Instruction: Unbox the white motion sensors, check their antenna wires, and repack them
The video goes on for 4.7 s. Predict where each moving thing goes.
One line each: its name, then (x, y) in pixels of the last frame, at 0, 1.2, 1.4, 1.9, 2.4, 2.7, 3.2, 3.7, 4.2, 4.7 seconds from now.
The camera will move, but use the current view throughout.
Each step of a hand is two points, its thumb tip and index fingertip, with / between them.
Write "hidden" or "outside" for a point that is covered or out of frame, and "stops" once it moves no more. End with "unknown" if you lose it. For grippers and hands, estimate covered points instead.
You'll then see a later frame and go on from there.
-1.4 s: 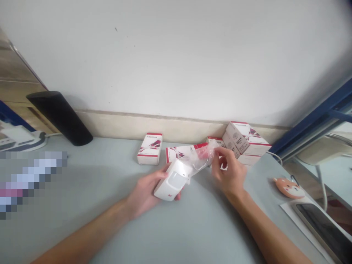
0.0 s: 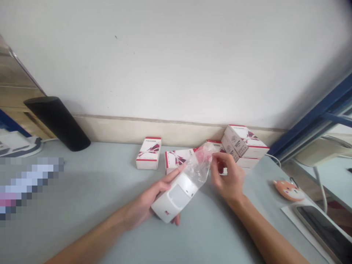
white motion sensor: (174, 197) (171, 189) (170, 188) (168, 184) (169, 183) (169, 183) (169, 180) (179, 175) (180, 178) (179, 174)
clear plastic bag: (199, 164) (197, 160) (191, 157) (181, 154) (180, 153) (180, 153) (180, 151) (185, 154) (178, 156) (182, 163)
left hand: (170, 182)/(179, 167) (167, 177)/(174, 166) (166, 176)/(172, 165) (166, 173)/(172, 168) (166, 171)/(170, 165) (164, 170)/(170, 164) (166, 169)/(167, 162) (173, 175)/(175, 164) (176, 179)/(179, 164) (179, 186)/(176, 161)
right hand: (214, 161)/(213, 158) (212, 162)/(211, 159) (214, 161)/(210, 155) (191, 185)/(182, 181) (180, 182)/(177, 169) (178, 184)/(172, 173) (188, 172)/(188, 170) (185, 174)/(185, 167) (184, 185)/(187, 170) (180, 189)/(185, 177)

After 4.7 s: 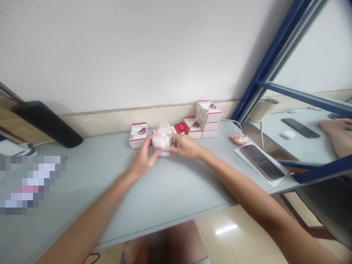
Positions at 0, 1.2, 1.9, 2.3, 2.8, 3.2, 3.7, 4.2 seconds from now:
clear plastic bag: (163, 135) (162, 136) (163, 142) (162, 143) (162, 143) (161, 142) (162, 145) (162, 146)
left hand: (162, 148)/(158, 135) (159, 146)/(158, 137) (162, 152)/(166, 144) (157, 145)/(162, 139) (163, 152)/(162, 140) (162, 151)/(160, 139) (164, 156)/(164, 142) (166, 157)/(164, 145)
right hand: (164, 152)/(168, 145) (167, 148)/(165, 138) (166, 160)/(171, 146) (166, 156)/(163, 143) (168, 157)/(173, 152) (167, 156)/(166, 146) (168, 159)/(167, 148) (166, 165)/(165, 152)

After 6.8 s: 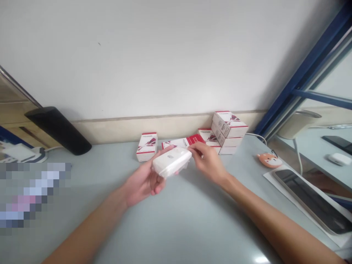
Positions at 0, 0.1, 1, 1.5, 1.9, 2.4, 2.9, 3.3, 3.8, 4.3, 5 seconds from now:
white motion sensor: (171, 161) (173, 156) (169, 177) (204, 125) (231, 110) (193, 132) (176, 144) (171, 154) (178, 155) (170, 158) (160, 163)
clear plastic bag: (174, 162) (175, 156) (170, 178) (205, 124) (233, 109) (193, 131) (176, 141) (170, 151) (178, 153) hidden hidden
red and white detector box: (179, 144) (179, 144) (179, 144) (189, 145) (184, 153) (177, 196) (174, 206) (166, 203) (168, 199) (156, 184) (154, 175)
small white mounting bracket: (182, 163) (182, 163) (182, 163) (182, 163) (182, 163) (182, 163) (182, 163) (182, 163) (182, 163) (182, 163) (183, 151)
left hand: (163, 152)/(172, 149) (157, 151)/(172, 147) (159, 152)/(169, 171) (189, 148)/(187, 138) (181, 133)/(179, 131) (163, 165)/(179, 172) (168, 171)/(183, 177) (159, 161)/(183, 180) (163, 163)/(184, 181) (142, 155)/(165, 161) (145, 166)/(159, 156)
right hand: (191, 151)/(187, 155) (191, 151)/(187, 155) (182, 192)/(167, 154) (200, 138)/(210, 120) (224, 125)/(240, 115) (195, 155)/(206, 135) (185, 166)/(197, 152) (187, 158)/(191, 160) (185, 156)/(187, 132) (190, 149)/(182, 143) (190, 156)/(184, 151)

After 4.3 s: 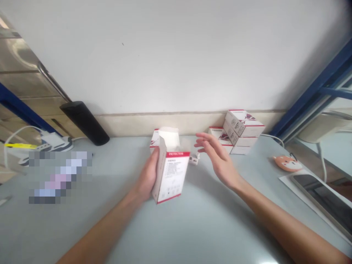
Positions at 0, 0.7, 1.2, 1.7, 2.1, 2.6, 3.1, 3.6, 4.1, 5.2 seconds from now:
white motion sensor: (184, 152) (174, 156) hidden hidden hidden hidden hidden hidden hidden hidden
red and white detector box: (171, 174) (170, 165) (174, 177) (176, 180) (174, 169) (174, 161) (179, 174) (179, 177) (179, 174) (171, 182)
small white mounting bracket: (194, 158) (196, 146) (184, 169) (185, 172) (180, 159) (177, 155) (183, 170) (183, 171) (182, 168) hidden
small bag of screws: (197, 155) (197, 155) (197, 155) (197, 155) (197, 155) (198, 156) (200, 158) (194, 159) (189, 165) hidden
left hand: (157, 147)/(177, 155) (161, 157)/(172, 149) (171, 176)/(182, 161) (176, 178)/(184, 160) (169, 164)/(175, 158) (174, 166)/(172, 150) (185, 184)/(181, 157) (184, 186)/(182, 162) (182, 181)/(179, 162) (171, 172)/(179, 165)
right hand: (203, 144)/(195, 138) (203, 151)/(198, 146) (195, 174)/(183, 173) (197, 179)/(181, 178) (209, 158)/(198, 150) (204, 150)/(200, 143) (199, 161)/(192, 153) (192, 165)/(196, 165) (195, 164)/(190, 164) (185, 178)/(185, 174)

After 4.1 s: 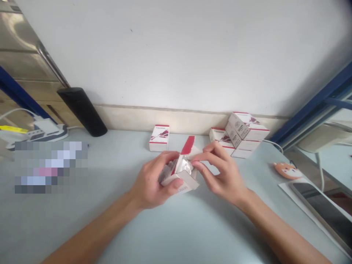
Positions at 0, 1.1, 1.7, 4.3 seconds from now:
red and white detector box: (181, 172) (173, 180) (179, 173) (177, 174)
left hand: (183, 180)/(181, 159) (172, 169)/(180, 163) (166, 165)/(176, 149) unknown
right hand: (197, 163)/(193, 163) (187, 177)/(187, 172) (193, 166)/(188, 163) (186, 171)/(179, 161)

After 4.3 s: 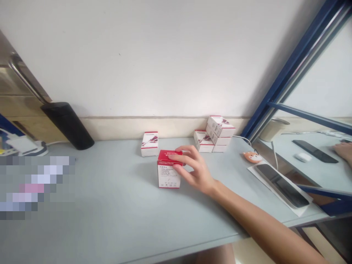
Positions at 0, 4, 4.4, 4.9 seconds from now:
red and white detector box: (169, 169) (173, 162) stops
right hand: (176, 166)/(170, 159) (181, 159)/(174, 151) stops

